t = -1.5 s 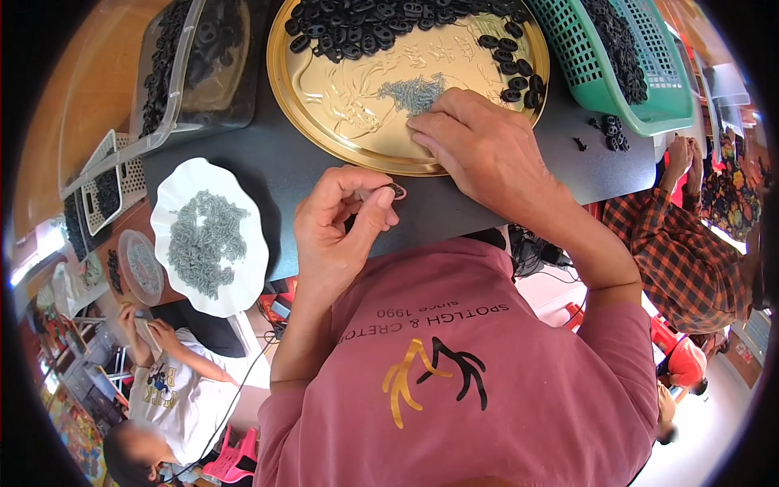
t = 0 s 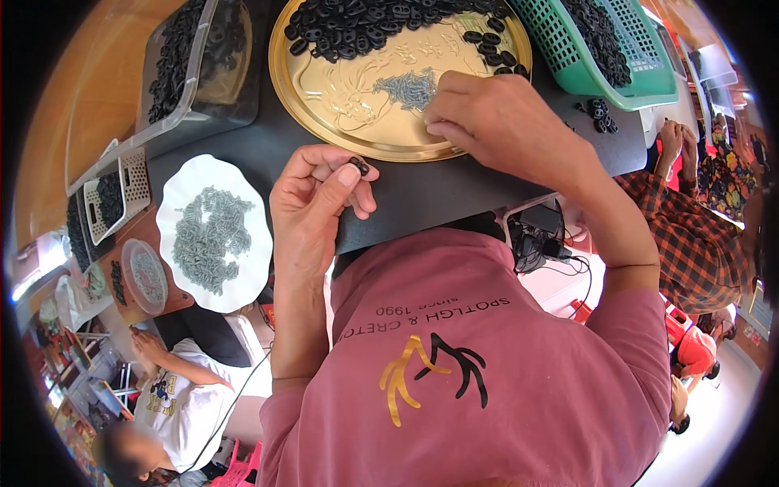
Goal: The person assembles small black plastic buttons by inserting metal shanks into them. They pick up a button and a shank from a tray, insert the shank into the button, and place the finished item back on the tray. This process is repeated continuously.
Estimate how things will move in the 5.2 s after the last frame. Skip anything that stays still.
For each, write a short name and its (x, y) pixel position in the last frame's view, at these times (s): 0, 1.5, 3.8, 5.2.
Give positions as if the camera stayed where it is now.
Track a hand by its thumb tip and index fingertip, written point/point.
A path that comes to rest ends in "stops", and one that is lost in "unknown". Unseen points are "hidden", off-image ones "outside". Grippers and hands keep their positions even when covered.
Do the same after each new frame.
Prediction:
black plastic button base: (359, 166) (401, 103) (428, 139) (415, 114)
small metal shank: hidden (408, 95) (437, 138) hidden
left hand: (347, 168)/(347, 154) (388, 107)/(388, 102) (424, 143)/(423, 135) (411, 119)/(409, 117)
right hand: (449, 124)/(453, 117) (421, 89)/(410, 88) (453, 142)/(456, 130) (429, 113)/(435, 107)

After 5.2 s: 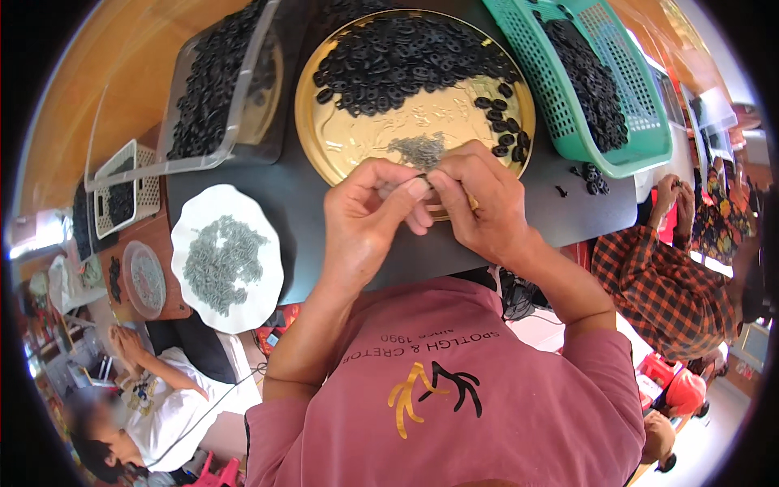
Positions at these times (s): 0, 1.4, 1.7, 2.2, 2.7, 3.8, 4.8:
black plastic button base: (424, 180) (416, 183) (417, 178) (421, 177) (426, 178) (425, 164) (421, 167)
black oval plastic button piece: hidden (437, 137) (440, 141) (439, 140) (449, 144) (439, 151) (423, 158)
left hand: (419, 184)/(418, 181) (411, 186)/(412, 172) (407, 182)/(408, 169) (413, 183)/(413, 168) (415, 182)/(419, 170) (416, 166)/(417, 161) (415, 170)/(415, 166)
right hand: (435, 180)/(442, 176) (455, 146)/(447, 127) (454, 151)/(442, 123) (443, 158)/(435, 126) (461, 151)/(446, 129) (455, 163)/(445, 142) (442, 166)/(431, 154)

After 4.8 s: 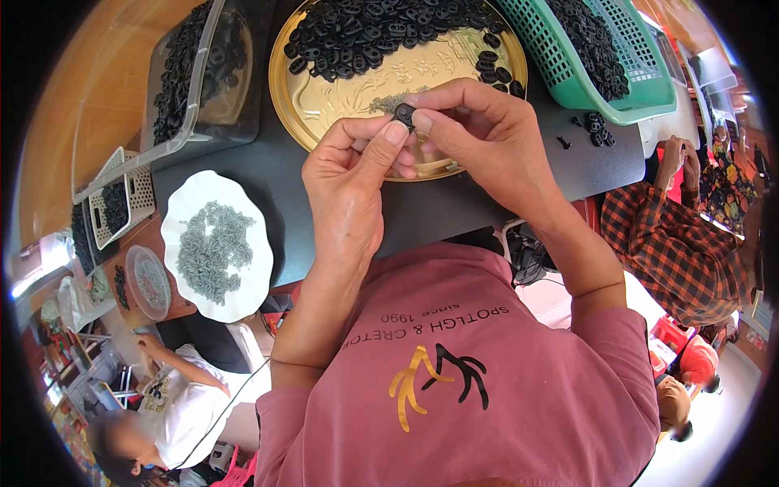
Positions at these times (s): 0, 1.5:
black plastic button base: (403, 123) (402, 156)
black oval plastic button piece: (404, 113) (404, 151)
left hand: (396, 127)/(397, 123) (422, 161)/(404, 142)
right hand: (425, 119)/(413, 108) (418, 138)/(430, 166)

